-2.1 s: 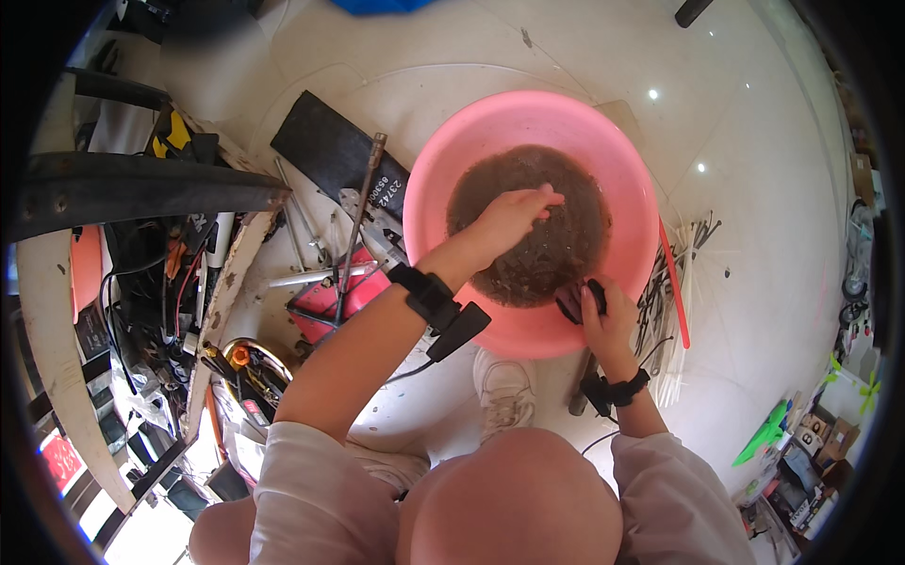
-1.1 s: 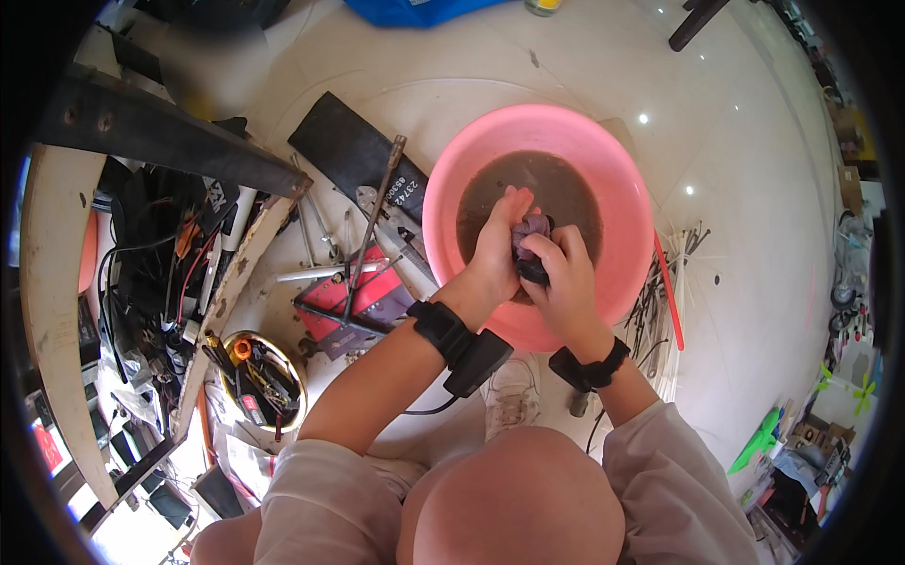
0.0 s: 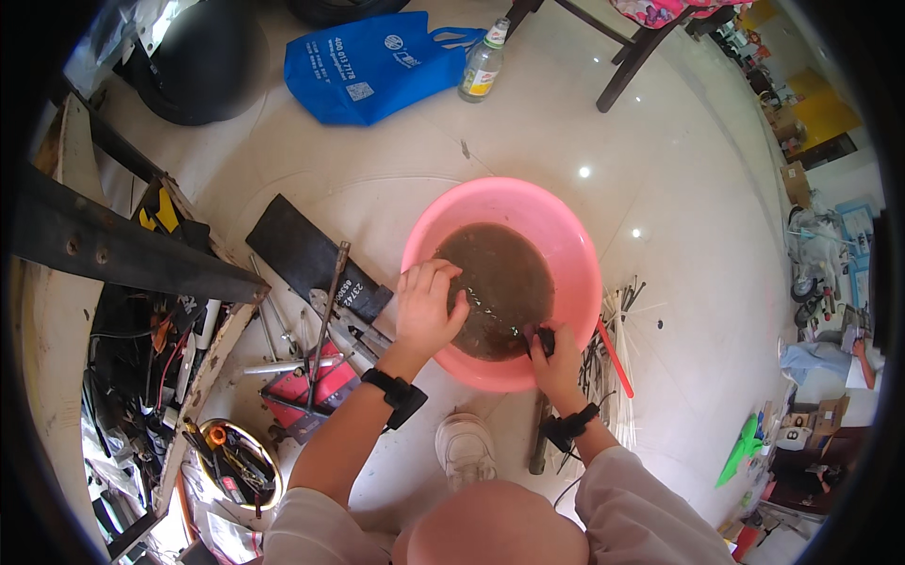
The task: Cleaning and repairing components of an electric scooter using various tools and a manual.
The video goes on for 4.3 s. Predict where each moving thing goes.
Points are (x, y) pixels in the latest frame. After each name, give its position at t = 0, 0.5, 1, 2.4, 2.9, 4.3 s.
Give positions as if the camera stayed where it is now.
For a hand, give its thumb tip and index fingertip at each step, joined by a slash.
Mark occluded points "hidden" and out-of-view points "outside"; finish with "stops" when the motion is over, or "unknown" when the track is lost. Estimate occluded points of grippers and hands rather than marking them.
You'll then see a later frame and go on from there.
purple and black cleaning rag: (542, 342) (570, 283) (430, 198) (297, 164) (272, 174) (264, 94)
left hand: (459, 293)/(456, 272) (456, 303)/(470, 278) (61, 433)/(52, 405) (93, 316)/(107, 269) (95, 338)/(101, 310) (288, 324)/(293, 312)
right hand: (538, 341)/(547, 326) (581, 284)/(588, 272) (430, 191)/(431, 163) (304, 125)/(316, 116) (280, 133)/(292, 123) (273, 57)/(306, 46)

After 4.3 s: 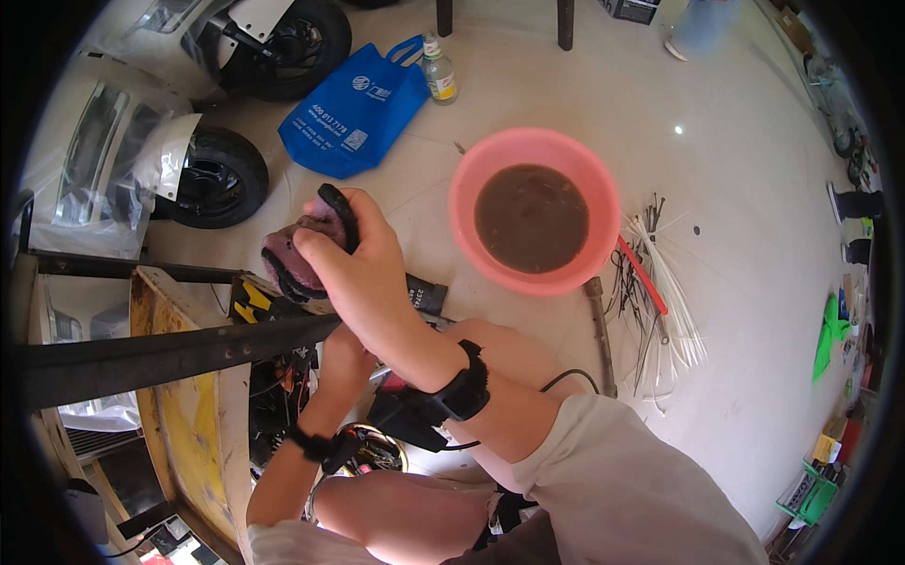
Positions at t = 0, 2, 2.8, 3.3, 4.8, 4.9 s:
purple and black cleaning rag: (304, 251) (274, 313) (314, 316) (398, 374) (422, 415) (414, 422)
yellow bowl filled with tools: (372, 452) (372, 452) (372, 452) (372, 452) (391, 436) (388, 440)
left hand: (374, 339)/(375, 329) (400, 320)/(401, 309) (344, 349)/(300, 301) (415, 394)/(409, 371) (375, 474)/(379, 472) (379, 473)/(381, 472)
right hand: (297, 235)/(306, 214) (265, 301)/(270, 274) (280, 312)/(294, 287) (385, 372)/(389, 365) (390, 411)/(389, 402) (384, 418)/(383, 412)

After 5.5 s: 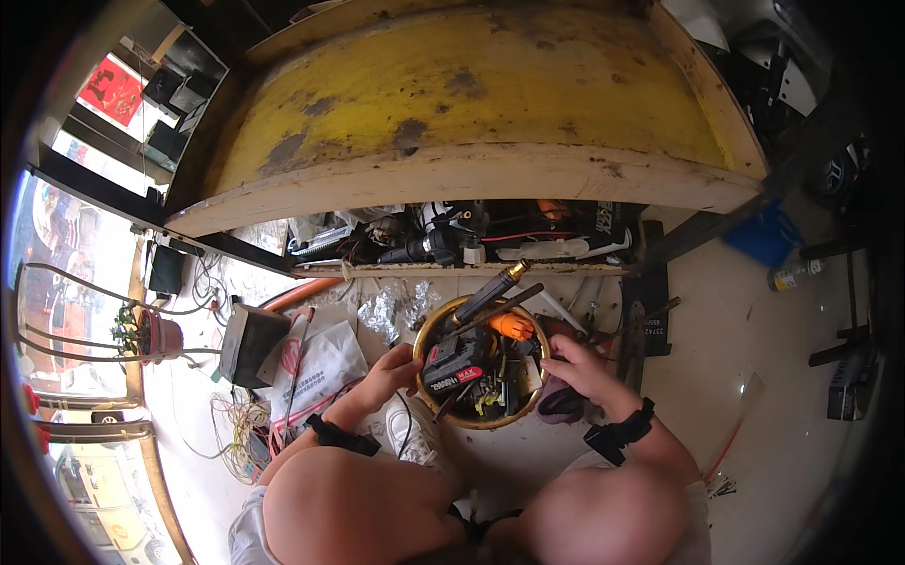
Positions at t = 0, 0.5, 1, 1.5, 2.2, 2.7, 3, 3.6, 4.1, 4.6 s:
purple and black cleaning rag: (561, 400) (629, 421) (665, 391) (415, 52) (292, 62) (362, 46) (520, 322) (622, 348) (652, 355) (647, 356)
yellow bowl filled with tools: (481, 362) (484, 376) (373, 284) (332, 66) (270, 86) (248, 73) stops
red-framed hacksaw: (290, 379) (290, 379) (290, 379) (290, 379) (290, 379) (290, 379) (290, 379) (290, 379) (308, 382) (280, 389)
left hand: (418, 355)/(423, 359) (386, 377)/(409, 369) (219, 268)/(249, 269) (263, 65)/(272, 87) (229, 56)/(228, 44) (209, 207)/(205, 182) (303, 320)/(292, 300) (264, 407)/(266, 410) (286, 443)/(292, 453) (267, 445)/(273, 452)
right hand: (542, 360)/(541, 355) (589, 385)/(573, 364) (601, 262)/(561, 239) (398, 14)/(387, 29) (284, 19)/(279, 28) outside/(316, 9) (507, 326)/(489, 310) (790, 317)/(787, 308) (636, 342)/(632, 335) (626, 343)/(622, 334)

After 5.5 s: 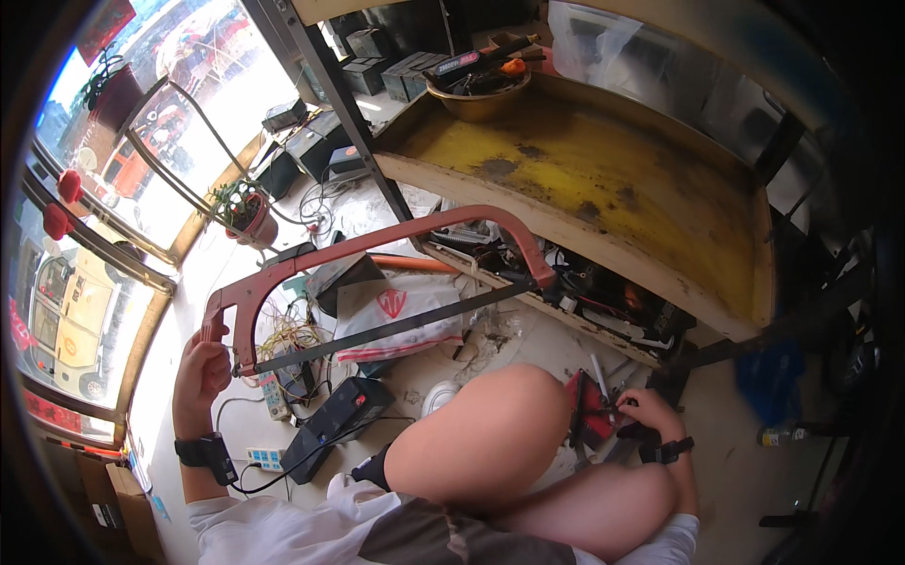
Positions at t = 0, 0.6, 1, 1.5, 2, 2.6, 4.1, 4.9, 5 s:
purple and black cleaning rag: (631, 424) (641, 459) (632, 464) (597, 454) (592, 453) (590, 453) (597, 470) (594, 457) (592, 458)
red-framed hacksaw: (375, 275) (661, 179) (678, 221) (685, 231) (692, 218) (662, 234) (658, 224) stops
dark T-handle socket wrench: hidden (610, 411) (610, 411) (610, 411) (610, 411) (610, 411) (619, 410) (637, 244) (646, 235)
left hand: (218, 345)/(223, 330) (509, 126)/(507, 123) (540, 163)/(539, 156) (526, 183)/(527, 179) (530, 118)/(534, 135) (526, 183)/(507, 187) (617, 417)/(625, 400) (488, 143)/(476, 182) (492, 132)/(480, 172)
right hand: (620, 409)/(620, 404) (636, 439)/(636, 432) (630, 443)/(632, 439) (593, 442)/(600, 437) (591, 455)/(600, 443) (587, 455)/(596, 445) (613, 466)/(620, 461) (597, 461)/(605, 454) (597, 461)/(604, 454)

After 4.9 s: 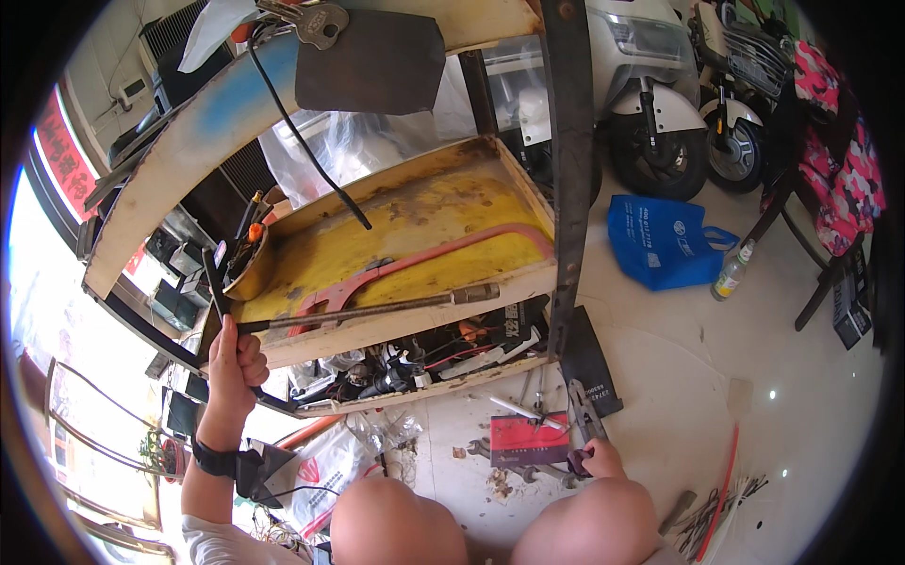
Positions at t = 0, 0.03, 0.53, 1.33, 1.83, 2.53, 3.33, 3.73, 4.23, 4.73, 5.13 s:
purple and black cleaning rag: (580, 460) (579, 462) (576, 461) (577, 465) (576, 460) (593, 435) (608, 453) (596, 456) (496, 409) (574, 413) (490, 424)
dark T-handle socket wrench: (361, 312) (361, 300) (388, 178) (417, 196) stops
red and black product manual: (529, 441) (529, 441) (529, 441) (529, 441) (529, 441) (529, 441) (522, 441) (508, 427) (535, 421) (506, 415) (511, 410)
thick silver socket wrench: (526, 412) (526, 412) (526, 412) (526, 412) (526, 412) (526, 412) (552, 435) (557, 451) stops
left hand: (226, 324)/(239, 356) (224, 315)/(236, 348) (308, 186)/(308, 210) (356, 217)/(352, 242) (336, 221)/(322, 235) (490, 409)/(502, 401) (489, 445)/(482, 441) (481, 426)/(477, 422) (483, 427)/(481, 419) (468, 420)/(468, 417) (467, 409)/(481, 400)
right hand: (586, 460)/(587, 450) (585, 460)/(587, 450) (580, 459)/(584, 451) (579, 462)/(585, 454) (584, 462)/(588, 456) (596, 442)/(596, 427) (554, 437)/(560, 429) (601, 457)/(608, 436) (499, 433)/(490, 409) (568, 426)/(566, 405) (488, 447)/(489, 431)

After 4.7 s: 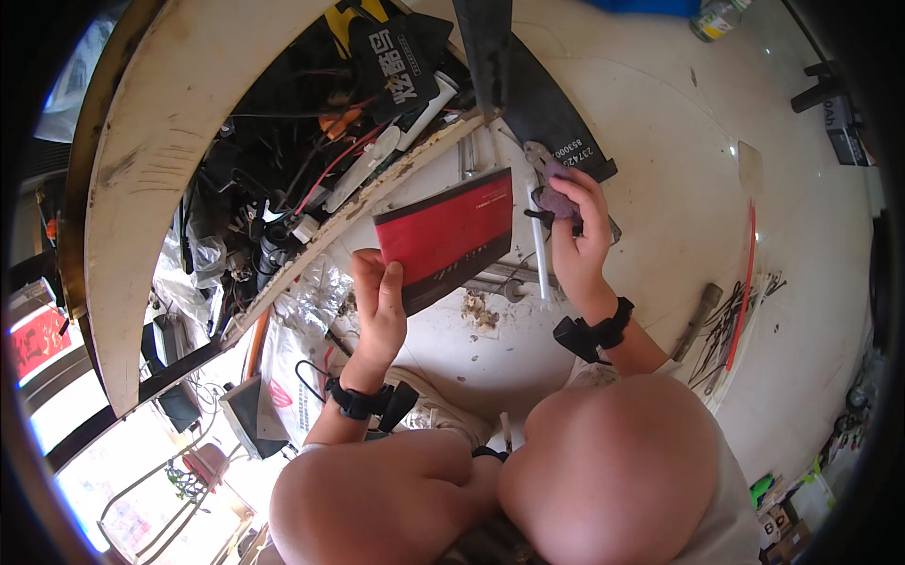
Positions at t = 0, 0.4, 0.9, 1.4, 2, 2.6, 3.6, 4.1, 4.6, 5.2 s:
purple and black cleaning rag: (556, 201) (429, 259) (570, 208) (569, 224) (567, 247) (531, 245) (567, 222) (627, 240) (622, 248) (574, 241)
red and black product manual: (447, 237) (452, 226) (436, 229) (509, 233) (452, 256) (82, 326) (97, 318) stops
thin silver socket rod: (461, 175) (461, 175) (461, 175) (461, 175) (461, 175) (461, 175) (461, 175) (461, 175) (440, 228) (48, 267)
left hand: (393, 264)/(391, 258) (383, 249)/(401, 222) (373, 261)/(372, 234) (443, 303)/(461, 299) (344, 312)/(332, 302) (66, 374)/(65, 362) (154, 385)/(153, 380) (459, 227)/(443, 222) (404, 288)/(398, 289) (94, 393)/(86, 390)
right hand: (551, 220)/(541, 192) (440, 294)/(430, 275) (579, 210)/(575, 182) (637, 185)/(557, 175) (559, 233)/(550, 190) (534, 238)/(528, 202) (586, 193)/(572, 193) (642, 212)/(630, 213) (629, 218)/(619, 218) (583, 218)/(575, 212)

